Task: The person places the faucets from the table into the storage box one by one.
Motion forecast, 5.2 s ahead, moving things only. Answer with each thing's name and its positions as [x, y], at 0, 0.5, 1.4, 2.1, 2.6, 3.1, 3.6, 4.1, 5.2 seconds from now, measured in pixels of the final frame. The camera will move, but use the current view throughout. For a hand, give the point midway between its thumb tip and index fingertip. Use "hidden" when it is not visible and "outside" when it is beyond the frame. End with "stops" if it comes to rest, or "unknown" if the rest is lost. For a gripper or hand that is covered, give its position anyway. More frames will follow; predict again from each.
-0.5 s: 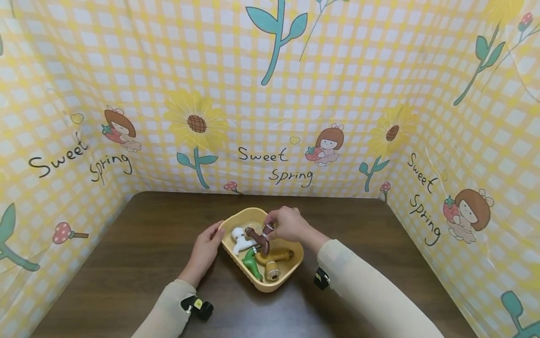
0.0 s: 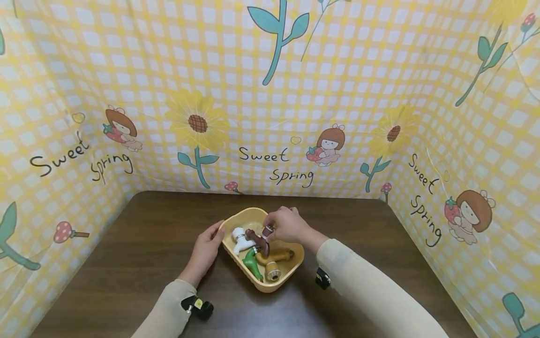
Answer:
right hand: [257, 234] [255, 234] [255, 236] [257, 239] [258, 241] [261, 239] [261, 238] [263, 238] [272, 234]

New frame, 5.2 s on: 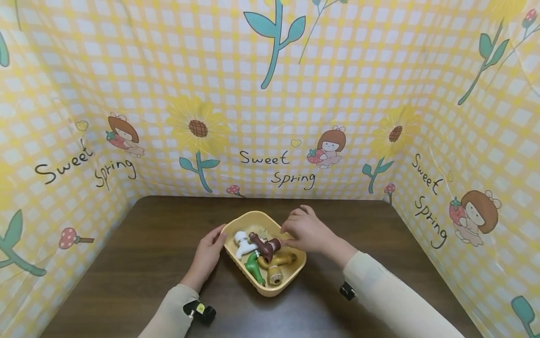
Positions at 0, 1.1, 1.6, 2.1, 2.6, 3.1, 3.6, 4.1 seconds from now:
right hand: [274, 237] [281, 236] [285, 238] [290, 237] [293, 238] [296, 238] [299, 238] [302, 238]

